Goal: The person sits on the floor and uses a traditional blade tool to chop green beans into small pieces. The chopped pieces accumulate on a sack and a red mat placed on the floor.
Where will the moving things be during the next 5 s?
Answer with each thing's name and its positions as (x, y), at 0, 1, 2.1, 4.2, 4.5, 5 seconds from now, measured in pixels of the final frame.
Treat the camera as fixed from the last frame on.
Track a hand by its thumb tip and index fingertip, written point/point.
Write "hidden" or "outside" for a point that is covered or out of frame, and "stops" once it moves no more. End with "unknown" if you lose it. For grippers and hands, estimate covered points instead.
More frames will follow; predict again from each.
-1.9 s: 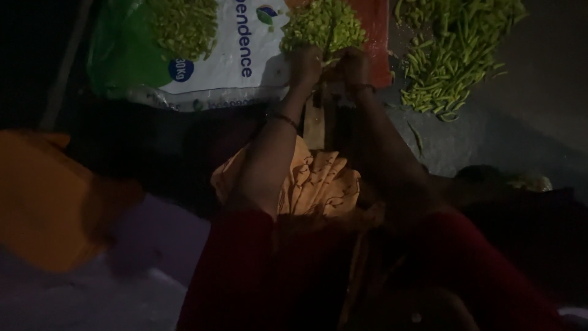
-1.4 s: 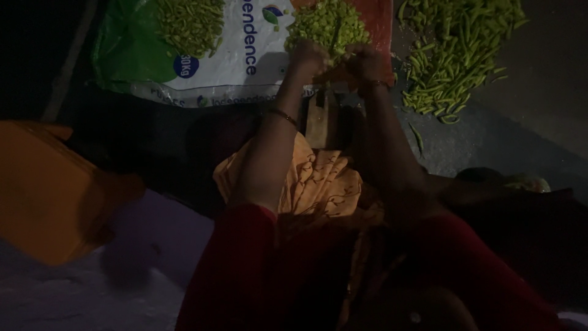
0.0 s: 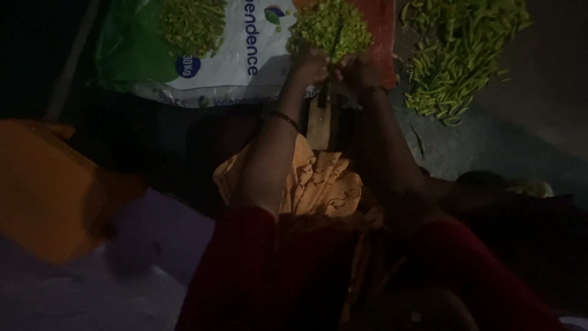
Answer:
small bunch of green beans: (334, 66) (330, 74) (335, 54) hidden hidden hidden
left hand: (333, 53)/(331, 44) (330, 69)/(326, 72) (329, 43)/(332, 33) (319, 2)/outside (322, 17)/(321, 9) (313, 26)/(315, 18)
right hand: (342, 59)/(340, 54) (333, 60)/(329, 56) (349, 47)/(345, 41) outside (481, 13)/(480, 22) (445, 59)/(450, 67)

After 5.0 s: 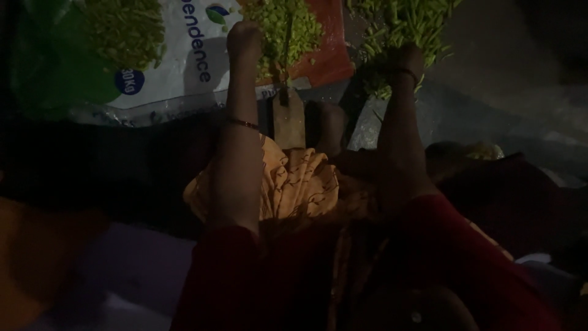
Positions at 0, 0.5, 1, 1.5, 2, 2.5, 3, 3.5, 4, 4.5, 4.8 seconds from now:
small bunch of green beans: hidden (358, 50) (346, 33) (289, 56) (286, 60) (288, 59) (285, 70) (285, 66) (286, 68) (256, 37) (255, 31)
left hand: (258, 20)/(259, 12) (259, 22)/(261, 26) (273, 29)/(276, 23) (291, 42)/(290, 43) (286, 54)/(285, 60) (289, 54)/(287, 53) (283, 60)/(282, 65) (280, 44)/(280, 37) (296, 41)/(293, 55) (269, 32)/(266, 12) (266, 27)/(268, 24)
right hand: (390, 40)/(395, 47) (351, 45)/(364, 50) (342, 27)/(350, 33) (290, 52)/(295, 54) (283, 59)/(282, 51) (291, 55)/(288, 51) (286, 59)/(284, 56) (291, 53)/(289, 50) (288, 54)/(287, 52) (369, 10)/(369, 6) (403, 64)/(404, 63)

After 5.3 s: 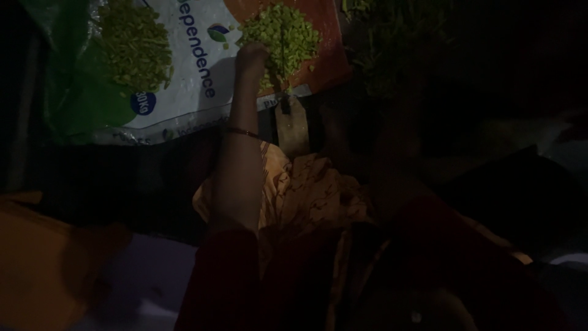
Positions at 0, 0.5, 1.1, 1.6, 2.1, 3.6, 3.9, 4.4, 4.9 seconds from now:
small bunch of green beans: (257, 51) (294, 57) (281, 71) (289, 68) (308, 67) (285, 59) (287, 73) stops
left hand: (268, 43)/(269, 44) (305, 42)/(297, 24) (277, 48)/(278, 50) (287, 60)/(287, 56) (201, 17)/(164, 3) (281, 41)/(274, 29) (287, 61)/(288, 60) (283, 64)/(282, 68) (293, 59)/(294, 59)
right hand: (318, 120)/(319, 117) (325, 61)/(324, 59) (286, 52)/(280, 55) (296, 54)/(290, 55) (304, 49)/(301, 46) (293, 53)/(289, 44) (288, 65)/(284, 58) (283, 67)/(281, 60) (287, 67)/(286, 60)

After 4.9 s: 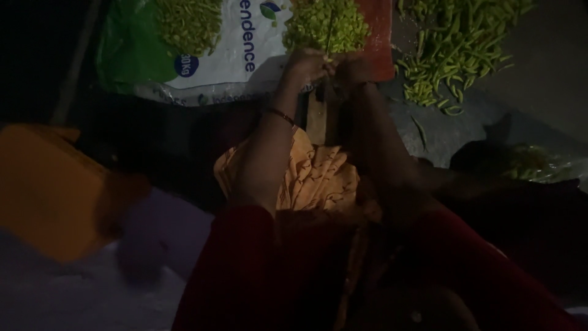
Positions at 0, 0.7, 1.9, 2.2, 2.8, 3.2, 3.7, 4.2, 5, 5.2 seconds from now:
small bunch of green beans: (329, 63) (331, 47) hidden hidden hidden hidden hidden hidden hidden hidden
small bunch of green beans: hidden hidden (359, 54) (342, 48) (338, 45) (335, 46) (333, 62) (329, 57) (330, 69) (329, 53)
left hand: (339, 49)/(340, 49) (331, 33)/(321, 41) (349, 25)/(350, 18) (348, 28)/(352, 26) (339, 31)/(340, 30) (333, 32)/(335, 35) (329, 54)/(329, 50) (328, 42)/(327, 41) (328, 66)/(327, 60) (326, 39)/(319, 49)
right hand: (330, 56)/(331, 50) (329, 45)/(333, 39) (379, 23)/(378, 30) (357, 26)/(357, 26) (345, 37)/(342, 33) (339, 44)/(337, 37) (329, 54)/(330, 53) (330, 49)/(330, 49) (326, 57)/(326, 56) (329, 48)/(329, 47)

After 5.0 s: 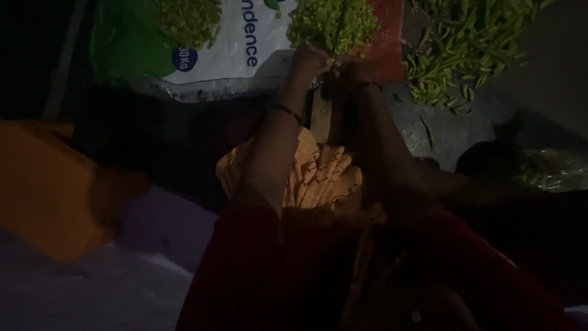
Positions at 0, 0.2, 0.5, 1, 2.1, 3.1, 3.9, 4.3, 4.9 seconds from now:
small bunch of green beans: (335, 64) (334, 47) (335, 51) (334, 57) hidden hidden hidden hidden hidden
small bunch of green beans: hidden hidden hidden hidden hidden (350, 23) (323, 26) (312, 28) (313, 34)
left hand: (333, 61)/(332, 55) (332, 32)/(324, 43) (336, 25)/(338, 17) (333, 50)/(329, 54) (327, 26)/(331, 20) (351, 30)/(353, 37) (330, 8)/(334, 16) (320, 19)/(321, 31) (321, 33)/(320, 33)
right hand: (331, 51)/(331, 50) (335, 43)/(334, 41) (339, 41)/(338, 40) (331, 42)/(331, 40) (433, 53)/(438, 56) (357, 13)/(348, 13) unknown

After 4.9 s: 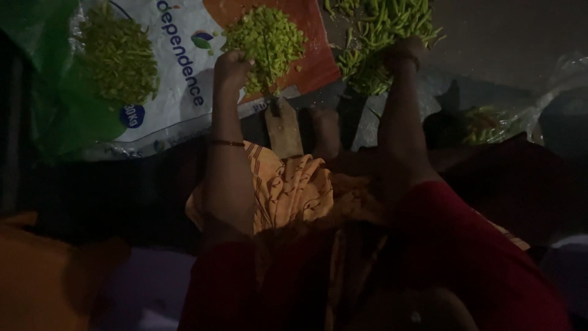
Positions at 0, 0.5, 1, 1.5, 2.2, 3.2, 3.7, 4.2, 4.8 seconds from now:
small bunch of green beans: (246, 61) (253, 65) (274, 59) (277, 54) (249, 57) (279, 64) (279, 78) (275, 78) (275, 82)
left hand: (253, 58)/(253, 58) (260, 60)/(262, 63) (277, 56)/(281, 56) (279, 59)/(278, 60) (249, 33)/(257, 45) (279, 55)/(276, 57) (278, 70)/(278, 67) (268, 69)/(269, 73) (275, 75)/(271, 74)
right hand: (394, 34)/(401, 42) (373, 16)/(376, 21) (278, 40)/(280, 43) (281, 41)/(282, 39) (265, 33)/(268, 44) (286, 55)/(283, 51) (278, 68)/(277, 60) (279, 65)/(276, 61) (276, 70)/(272, 67)

